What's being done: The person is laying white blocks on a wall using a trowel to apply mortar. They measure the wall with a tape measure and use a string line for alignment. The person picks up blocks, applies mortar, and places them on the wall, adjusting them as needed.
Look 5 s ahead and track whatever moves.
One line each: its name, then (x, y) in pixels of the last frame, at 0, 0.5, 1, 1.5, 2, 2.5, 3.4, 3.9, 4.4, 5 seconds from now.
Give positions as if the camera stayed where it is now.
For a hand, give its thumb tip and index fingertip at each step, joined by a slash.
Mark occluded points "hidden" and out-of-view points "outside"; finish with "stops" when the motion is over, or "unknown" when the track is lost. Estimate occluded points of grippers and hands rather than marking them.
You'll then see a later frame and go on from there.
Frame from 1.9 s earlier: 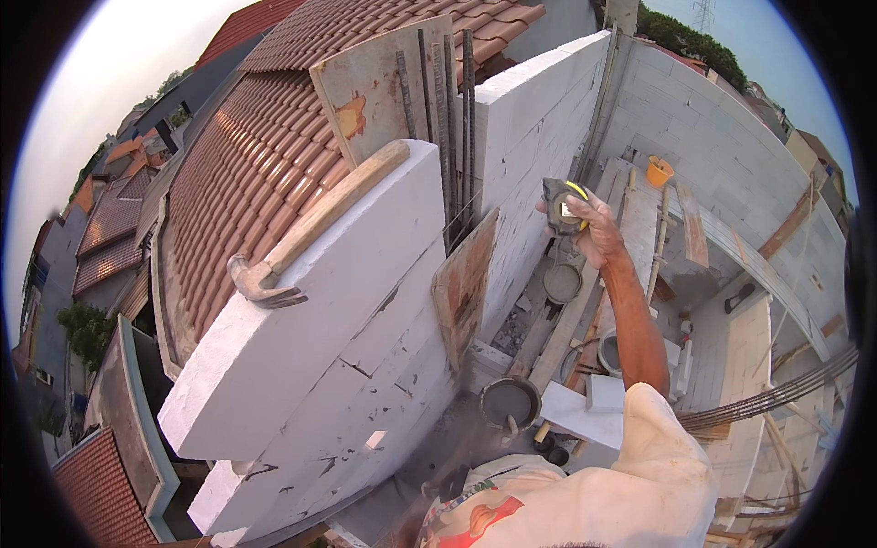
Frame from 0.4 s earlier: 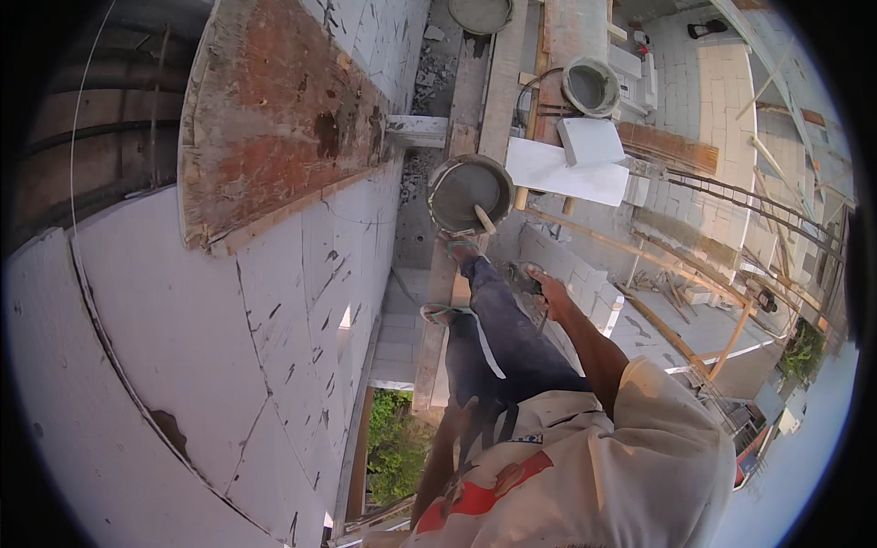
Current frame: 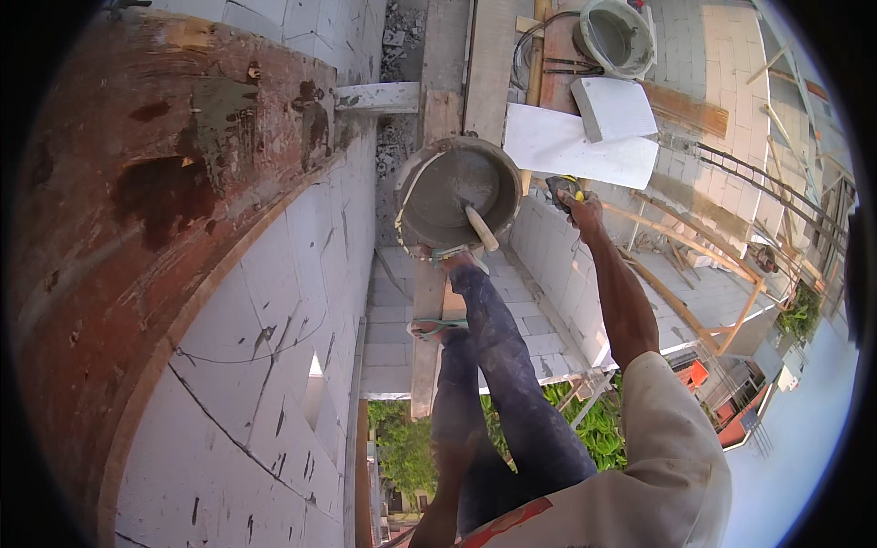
grey and yellow tape measure: (565, 190) (481, 114) (483, 117) hidden hidden hidden hidden hidden hidden hidden
left hand: (479, 433)/(431, 436) (476, 437)/(429, 446) (467, 442)/(438, 432) (453, 472)/(441, 457) outside outside outside outside outside outside
right hand: (558, 192)/(568, 199) (483, 119)/(489, 106) (539, 190)/(541, 177) (489, 328)/(497, 319) outside outside outside outside outside outside

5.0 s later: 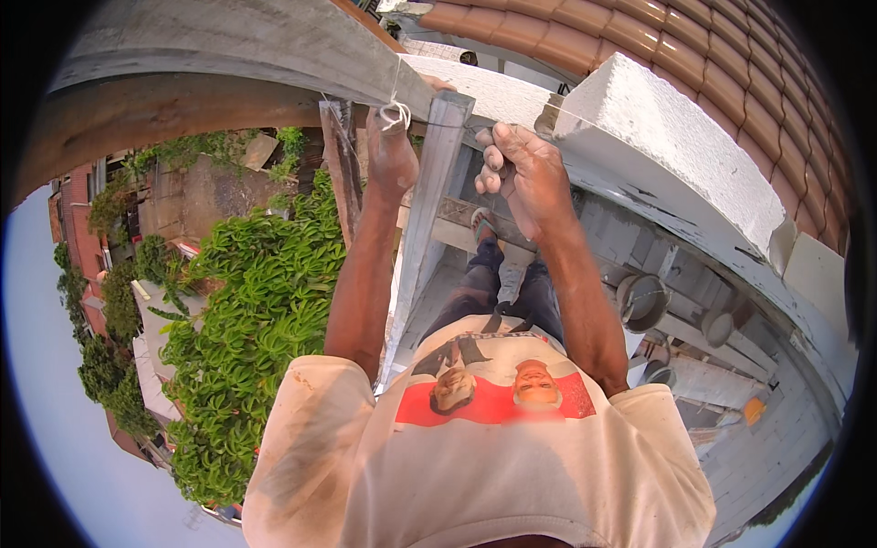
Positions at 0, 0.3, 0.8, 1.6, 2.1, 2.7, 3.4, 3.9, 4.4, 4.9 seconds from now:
left hand: (390, 114)/(443, 93) (395, 110)/(442, 90) (392, 105)/(446, 92) (404, 104)/(445, 91) (400, 111)/(436, 92) (387, 115)/(424, 91) (398, 109)/(428, 97) (393, 106)/(428, 97) (397, 109)/(433, 96) (403, 117)/(441, 93)
right hand: (499, 127)/(482, 143) (472, 177)/(479, 168) (487, 145)/(494, 133) (430, 157)/(456, 131) (426, 164)/(452, 129) (415, 164)/(447, 120) (415, 170)/(445, 119) (431, 161)/(465, 127) (483, 154)/(471, 116) (485, 148)/(471, 111)

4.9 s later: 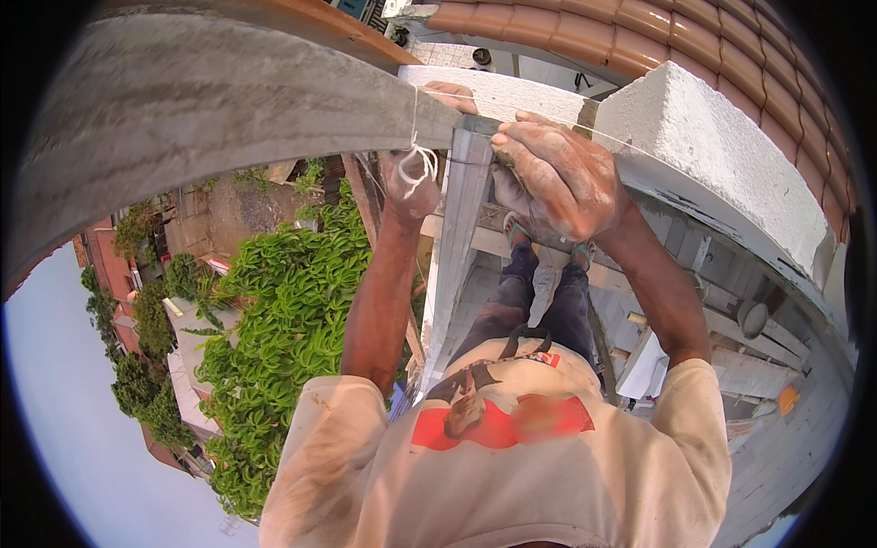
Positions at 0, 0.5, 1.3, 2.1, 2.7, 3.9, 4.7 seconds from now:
left hand: (430, 151)/(467, 113) (429, 156)/(461, 114) (419, 155)/(447, 107) (462, 261)/(441, 240) (535, 296)/(533, 279) (547, 298)/(545, 252) (562, 302)/(553, 268)
right hand: (522, 172)/(505, 136) (464, 187)/(497, 139) (447, 221)/(477, 184) (587, 331)/(593, 330) (615, 339)/(616, 346) (655, 313)/(654, 317) (652, 334)/(654, 333)

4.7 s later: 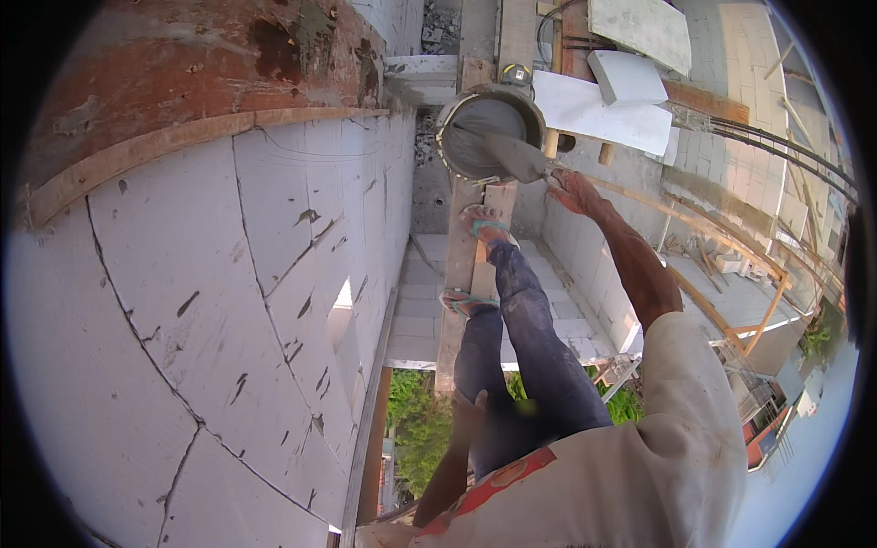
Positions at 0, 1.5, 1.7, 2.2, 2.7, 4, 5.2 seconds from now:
wooden-handled trowel: (528, 164) (330, 540) (332, 547) (334, 536) (376, 528) (495, 139) (381, 544)
left hand: (484, 392)/(455, 389) (494, 424)/(501, 412) (508, 401)/(509, 393) (497, 429)/(504, 418) (489, 446)/(495, 430) (492, 408)/(448, 403) (465, 426)/(464, 418)
right hand: (551, 192)/(553, 175) (334, 525)/(324, 521) (340, 530)/(326, 526) (358, 493)/(337, 492) (421, 459)/(402, 451) (504, 151)/(511, 151) (435, 472)/(426, 455)

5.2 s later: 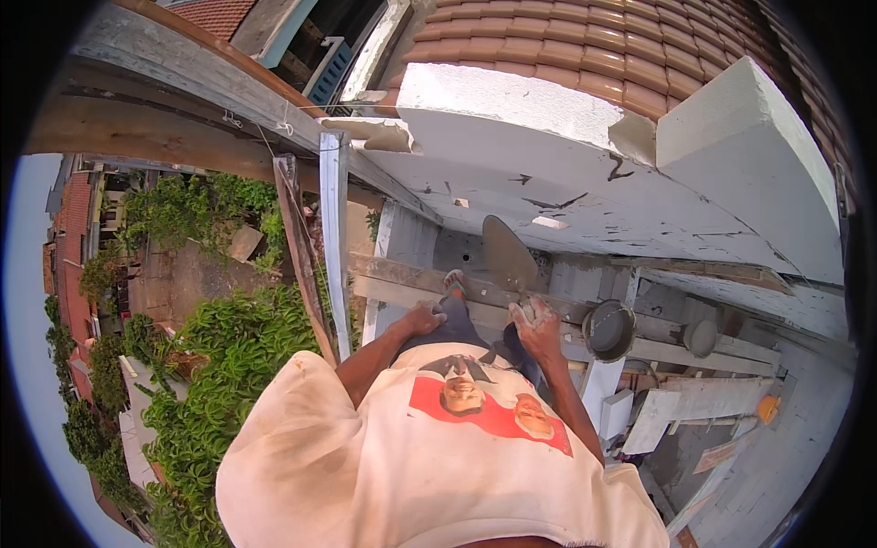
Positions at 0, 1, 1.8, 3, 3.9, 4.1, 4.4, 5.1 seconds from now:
wooden-handled trowel: (515, 271) (396, 167) (411, 201) (565, 331) (598, 344) stops
left hand: (442, 315)/(438, 311) (418, 310)/(419, 308) (418, 317)/(416, 318) (422, 291)/(423, 302) (471, 331)/(461, 300) (472, 330)/(460, 304) (483, 334)/(469, 308) (479, 324)/(466, 301)
right hand: (511, 313)/(523, 304) (422, 163)/(405, 179) (437, 217)/(424, 235) (545, 336)/(542, 340) (590, 344)/(586, 351) (588, 343)/(582, 351) (603, 376)/(590, 375) (618, 410)/(608, 410)

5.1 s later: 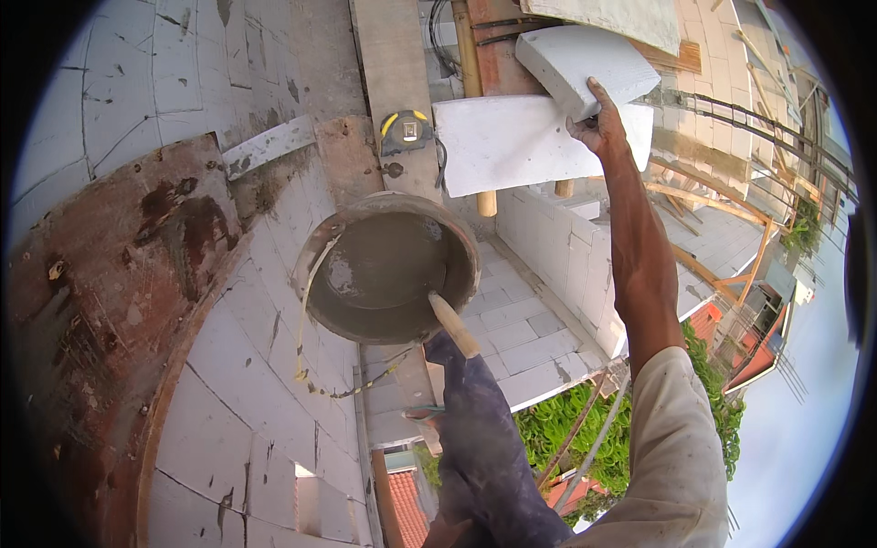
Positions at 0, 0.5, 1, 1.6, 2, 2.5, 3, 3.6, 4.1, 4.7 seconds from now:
short cut white block: (586, 68) (638, 184) outside outside outside hidden outside outside stops
left hand: (466, 510)/(443, 504) (452, 513)/(436, 497) outside outside outside outside outside stops
right hand: (593, 79)/(585, 89) (690, 256)/(660, 229) outside outside outside unknown

